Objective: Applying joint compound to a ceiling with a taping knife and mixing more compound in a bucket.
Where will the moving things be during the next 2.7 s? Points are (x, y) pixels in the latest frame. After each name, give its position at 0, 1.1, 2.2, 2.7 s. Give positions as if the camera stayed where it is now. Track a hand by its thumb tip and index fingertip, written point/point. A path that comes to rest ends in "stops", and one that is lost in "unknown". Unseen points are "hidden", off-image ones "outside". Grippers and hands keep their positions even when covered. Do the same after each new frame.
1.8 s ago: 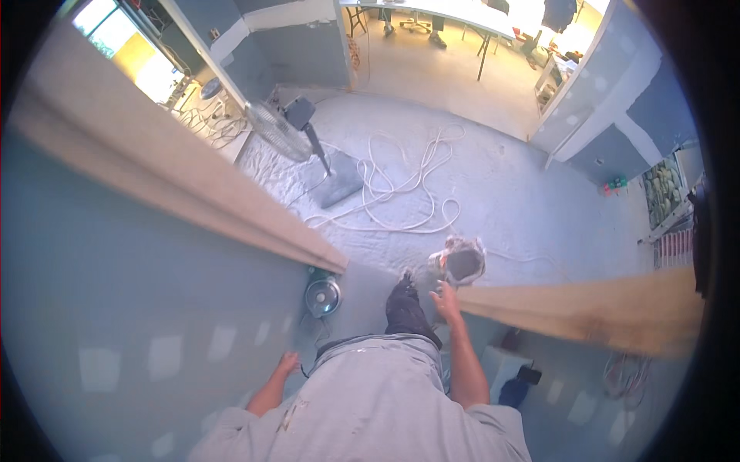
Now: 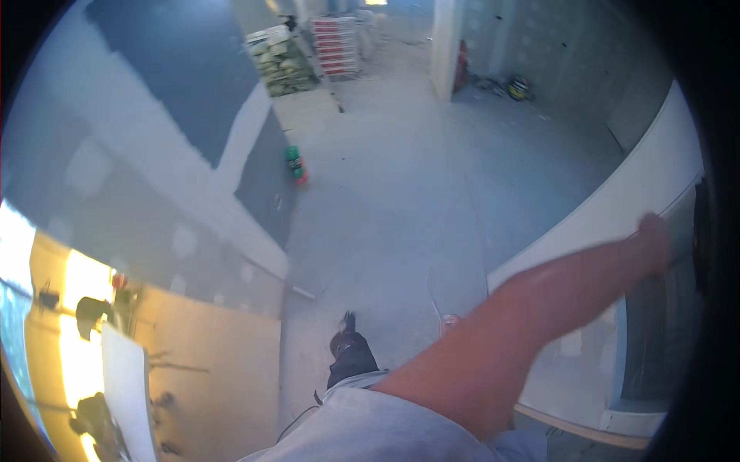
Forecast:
left hand: (655, 258)/(651, 247) (351, 81)/(350, 85) (472, 26)/(472, 27) (498, 34)/(497, 35)
right hand: (472, 344)/(474, 340) (453, 77)/(454, 81) (493, 51)/(492, 51) (520, 38)/(520, 39)

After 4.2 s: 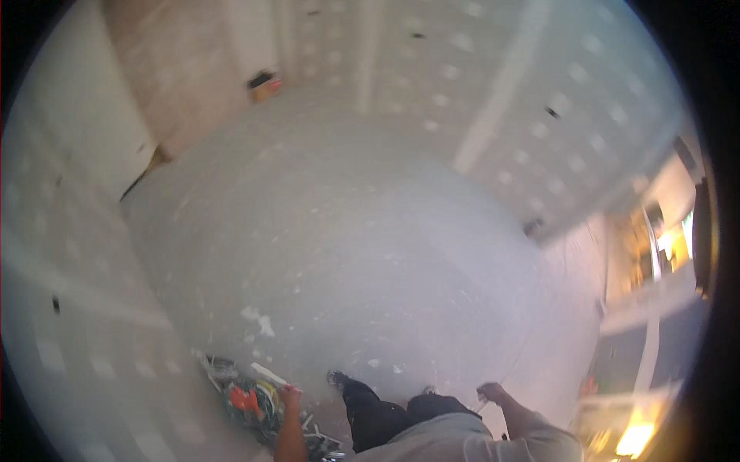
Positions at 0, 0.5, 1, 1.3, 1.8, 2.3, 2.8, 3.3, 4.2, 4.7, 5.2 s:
white stirring stick: (273, 377) (563, 386) (596, 365) (590, 376) (626, 308) (640, 267) (635, 228) (629, 202) (596, 144) (571, 112) (553, 107)
left hand: (292, 381)/(292, 384) (558, 395)/(555, 396) (591, 353)/(589, 352) (594, 299)/(590, 299) (605, 262)/(603, 263) (611, 253)/(609, 254) (624, 200)/(623, 202) (614, 198)/(615, 201) (589, 143)/(588, 144) (580, 125)/(580, 124) (568, 119)/(568, 120)
right hand: (478, 387)/(478, 390) (565, 398)/(561, 396) (593, 371)/(592, 371) (588, 374)/(588, 375) (608, 327)/(608, 329) (639, 271)/(639, 272) (633, 248)/(632, 250) (631, 205)/(631, 205) (594, 134)/(593, 134) (572, 112)/(571, 112) (553, 105)/(552, 105)

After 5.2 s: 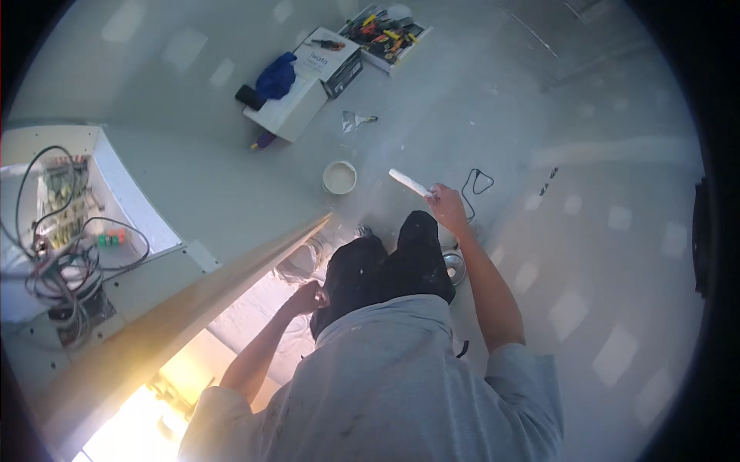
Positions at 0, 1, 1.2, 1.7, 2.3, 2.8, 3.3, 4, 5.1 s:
white stirring stick: (412, 185) (303, 177) (307, 182) (316, 192) (315, 202) (323, 198) stops
small white mixing bucket: (340, 178) (340, 178) (318, 191) (318, 195) (317, 205) (321, 198) (322, 200) stops
left hand: (329, 306)/(327, 302) (316, 192)/(311, 193) (312, 195)/(308, 197) (314, 205)/(306, 204) (314, 210)/(306, 208) stops
right hand: (430, 197)/(436, 194) (312, 167)/(312, 167) (325, 181)/(323, 181) (321, 194)/(319, 193) (317, 199)/(315, 196) stops

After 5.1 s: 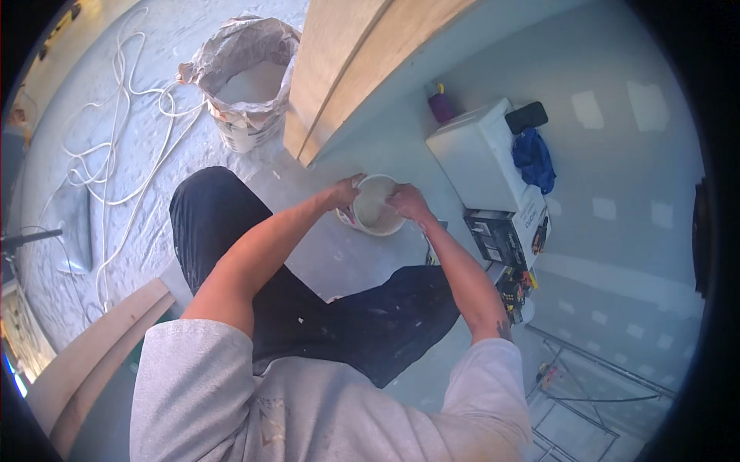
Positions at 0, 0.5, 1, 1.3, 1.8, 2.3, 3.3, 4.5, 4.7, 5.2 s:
white stirring stick: (384, 207) (382, 217) (375, 208) (370, 204) (378, 188) (371, 209) (369, 202) (374, 193) (352, 206) (371, 187)
small white mixing bucket: (377, 206) (377, 205) (370, 196) (367, 199) (363, 195) (371, 202) (359, 202) (363, 208) (354, 195) (361, 202)
left hand: (363, 189)/(368, 174) (366, 191)/(369, 176) (353, 180)/(357, 165) (350, 180)/(355, 165) (348, 179)/(351, 163) (353, 182)/(360, 169) (348, 184)/(353, 171) (351, 190)/(354, 177) (347, 185)/(352, 168) (349, 185)/(354, 170)
right hand: (388, 207)/(392, 202) (389, 212)/(390, 204) (379, 201)/(379, 196) (375, 199)/(377, 195) (376, 193)/(379, 189) (366, 202)/(366, 197) (378, 202)/(382, 196) (375, 198)/(378, 193) (369, 206)/(370, 204) (384, 188)/(381, 182)

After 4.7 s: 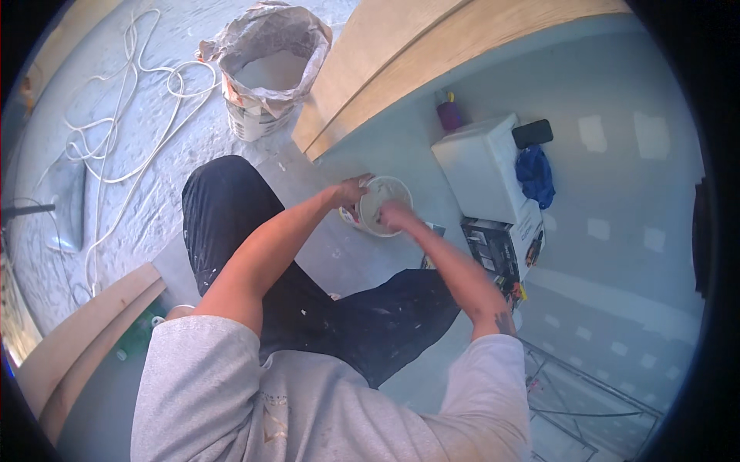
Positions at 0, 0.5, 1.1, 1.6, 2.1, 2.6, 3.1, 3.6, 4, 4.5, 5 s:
white stirring stick: (378, 216) (403, 199) (392, 190) (406, 201) (415, 216) (410, 220) (419, 211) (412, 214) (412, 221) (406, 218) (415, 208)
small white mixing bucket: (383, 206) (389, 213) (380, 208) (393, 216) (400, 218) (407, 217) (402, 219) (397, 215) (400, 218) (403, 213) (401, 221)
right hand: (394, 218)/(394, 216) (413, 203)/(411, 197) (413, 206)/(410, 199) (407, 213)/(405, 207) (410, 217)/(414, 212) (405, 218)/(408, 212) (416, 212)/(416, 206) (411, 216)/(413, 213) (405, 218)/(412, 216) (405, 218)/(409, 216) (412, 210)/(419, 211)

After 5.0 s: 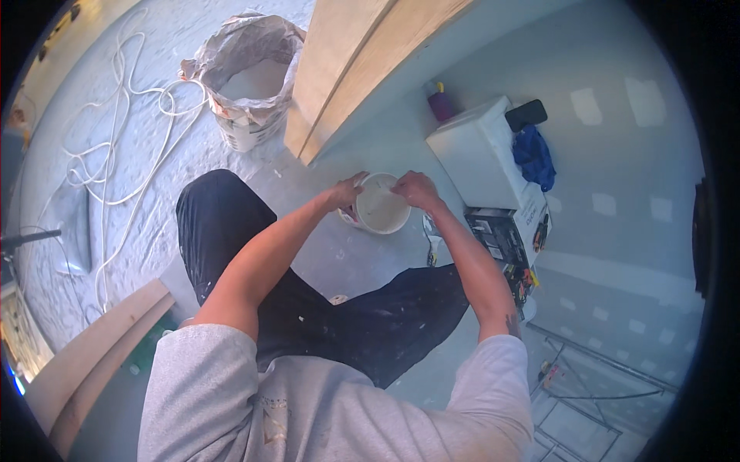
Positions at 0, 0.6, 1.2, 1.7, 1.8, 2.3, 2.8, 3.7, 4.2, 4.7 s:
white stirring stick: (388, 188) (393, 211) (410, 204) stops
small white mixing bucket: (380, 203) (384, 198) (418, 209) (397, 208) stops
metal taping knife: (431, 232) (431, 232) (469, 236) (464, 233) (528, 240) hidden (172, 57) (151, 35) (142, 31) (95, 56)
left hand: (362, 186)/(365, 173) (378, 191)/(382, 176) (396, 195)/(392, 180) (359, 181)/(351, 170) (284, 135)/(275, 135) (175, 43)/(143, 63) (147, 62)/(143, 59) (159, 46)/(156, 50) (152, 38)/(154, 61) (128, 47)/(139, 68)
right hand: (390, 191)/(398, 190) (401, 214)/(407, 206) (452, 250)/(457, 248) (462, 258)/(470, 251) (489, 261)/(498, 249) (235, 128)/(247, 80) (205, 60)/(213, 60) (209, 47)/(206, 51) (215, 59)/(210, 68) (206, 76)/(200, 86)

